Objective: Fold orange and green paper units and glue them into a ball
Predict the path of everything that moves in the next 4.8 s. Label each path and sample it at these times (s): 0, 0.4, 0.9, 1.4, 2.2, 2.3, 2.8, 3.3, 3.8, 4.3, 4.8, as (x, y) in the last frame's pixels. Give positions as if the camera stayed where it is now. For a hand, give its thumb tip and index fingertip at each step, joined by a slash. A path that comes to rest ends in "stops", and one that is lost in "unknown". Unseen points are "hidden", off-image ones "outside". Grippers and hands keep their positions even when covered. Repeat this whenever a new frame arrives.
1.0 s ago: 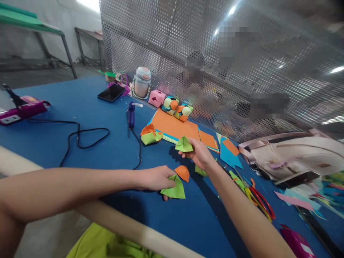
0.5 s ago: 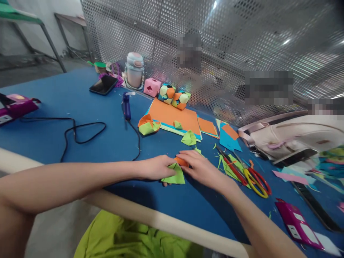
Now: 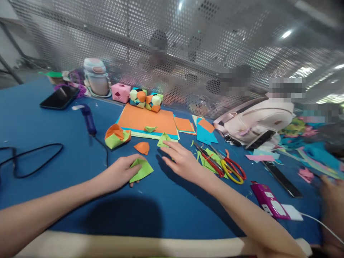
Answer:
green folded paper unit: (141, 170) (140, 169) (139, 166) (137, 161) stops
orange paper square: (206, 125) (206, 125) (205, 124) (198, 134) (166, 180) (168, 184) (167, 193) (165, 192) (163, 187) (160, 185) (159, 184)
left hand: (146, 166)/(147, 165) (147, 164)/(147, 163) (145, 161)/(144, 157) (142, 160)/(142, 152) (147, 175)/(149, 175) (150, 180)/(152, 171) (150, 182)/(153, 170) (150, 184)/(154, 176) (147, 200)/(144, 204) (139, 210)/(148, 201) (135, 217)/(143, 210)
right hand: (165, 157)/(159, 150) (214, 138)/(210, 136) (205, 130)/(206, 127) unknown

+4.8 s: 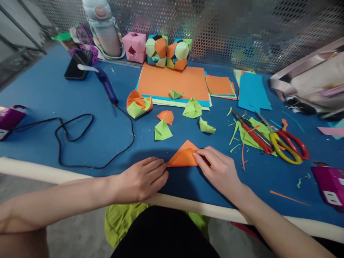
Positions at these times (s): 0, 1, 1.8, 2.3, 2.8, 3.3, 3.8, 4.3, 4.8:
left hand: (162, 181)/(169, 176) (167, 178)/(173, 169) (172, 181)/(172, 168) (170, 181)/(164, 173) (169, 177)/(163, 172) (167, 165)/(167, 165) (170, 163)/(167, 165) (169, 163)/(164, 168) (170, 166)/(163, 172)
right hand: (197, 155)/(196, 158) (195, 149)/(194, 153) stops

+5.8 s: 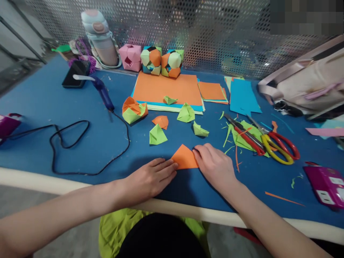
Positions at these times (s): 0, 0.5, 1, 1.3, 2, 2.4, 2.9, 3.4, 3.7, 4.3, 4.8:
green folded paper unit: (157, 135) (157, 135) (157, 135) (157, 135) (157, 135) (149, 130) stops
orange paper square: (184, 158) (189, 158) (186, 159) (186, 161) (185, 155) (197, 159) (193, 152) (187, 158) (187, 161) (184, 170) (182, 171)
left hand: (166, 180)/(177, 175) (169, 182)/(174, 180) (157, 183)/(171, 180) (153, 177)/(164, 173) (168, 158)/(169, 160) (175, 150)/(179, 153) (185, 145)/(176, 125) (178, 160)/(185, 146) (173, 159)/(179, 156) (165, 154)/(170, 156) (163, 155)/(165, 160)
right hand: (196, 150)/(197, 150) (168, 200)/(171, 173) (195, 189)/(205, 165) (204, 177)/(205, 162) (196, 161)/(190, 150) (206, 150)/(210, 130) (201, 150)/(202, 152) (194, 153)/(194, 150) (196, 156)/(196, 156) (197, 160)/(190, 164) (197, 167)/(188, 172)

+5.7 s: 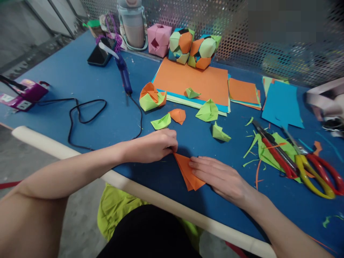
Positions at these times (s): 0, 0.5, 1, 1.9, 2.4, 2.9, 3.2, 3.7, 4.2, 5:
left hand: (172, 149)/(174, 156) (173, 148)/(176, 155) (173, 148)/(176, 155) (172, 148)/(175, 156) (183, 155)/(176, 156) (180, 152)/(174, 154) (181, 154)/(173, 154) (183, 155)/(174, 154) (181, 154)/(174, 154) (190, 160)/(187, 162)
right hand: (207, 180)/(190, 174) (207, 180)/(188, 174) (205, 182)/(189, 177) (205, 180)/(187, 169) (203, 179)/(187, 170) (210, 184)/(191, 173) (226, 192)/(207, 179) (190, 165)/(182, 165) (238, 192)/(220, 183) (215, 163)/(215, 171)

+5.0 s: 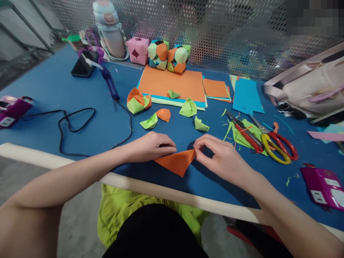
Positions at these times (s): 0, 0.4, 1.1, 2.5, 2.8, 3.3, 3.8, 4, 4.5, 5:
orange paper square: (178, 161) (184, 150) (191, 134) (187, 151) (182, 149) (187, 153) (182, 151) (185, 151) stops
scissors with yellow and red handles: (271, 142) (271, 142) (271, 142) (271, 142) (271, 142) (271, 142) (271, 142) (271, 142) (268, 140) (313, 159)
left hand: (176, 149)/(175, 153) (179, 155)/(181, 158) (190, 149)/(182, 147) (191, 151)/(187, 158) (185, 140)/(181, 147) (178, 136)/(176, 138) (179, 135)/(176, 137) (182, 135)/(181, 136) (184, 134)/(182, 135) (186, 136)/(185, 138)
right hand: (197, 149)/(198, 155) (199, 135)/(197, 132) (189, 137)/(187, 137) (197, 131)/(192, 142) (184, 144)/(186, 147) (201, 152)/(197, 144) (243, 138)/(237, 132) (255, 136)/(249, 132) (270, 144)/(270, 136) (288, 156)/(293, 139)

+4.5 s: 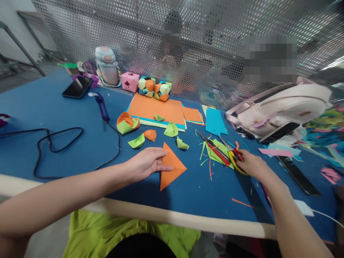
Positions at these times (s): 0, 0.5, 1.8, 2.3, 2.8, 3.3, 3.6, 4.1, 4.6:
orange paper square: (171, 167) (171, 168) (170, 174) (172, 178) (172, 181) (173, 182) (174, 185) (172, 181) (169, 166)
scissors with yellow and red handles: (234, 157) (252, 169) (192, 194) (192, 193) (191, 192) (193, 192) (192, 192) (197, 181) hidden
left hand: (168, 152)/(167, 154) (170, 155)/(169, 156) (171, 159)/(173, 164) (176, 163)/(175, 169) (178, 166)/(176, 171) (177, 166)/(178, 171) (178, 170)/(181, 175) (176, 166)/(175, 171) (168, 156)/(169, 155)
right hand: (237, 160)/(236, 154) (245, 169)/(247, 156) (195, 200)/(187, 182) (193, 200)/(184, 181) (192, 199)/(184, 181) (191, 200)/(183, 181) (189, 196)/(182, 180) (199, 183)/(198, 168) (204, 160)/(203, 155)

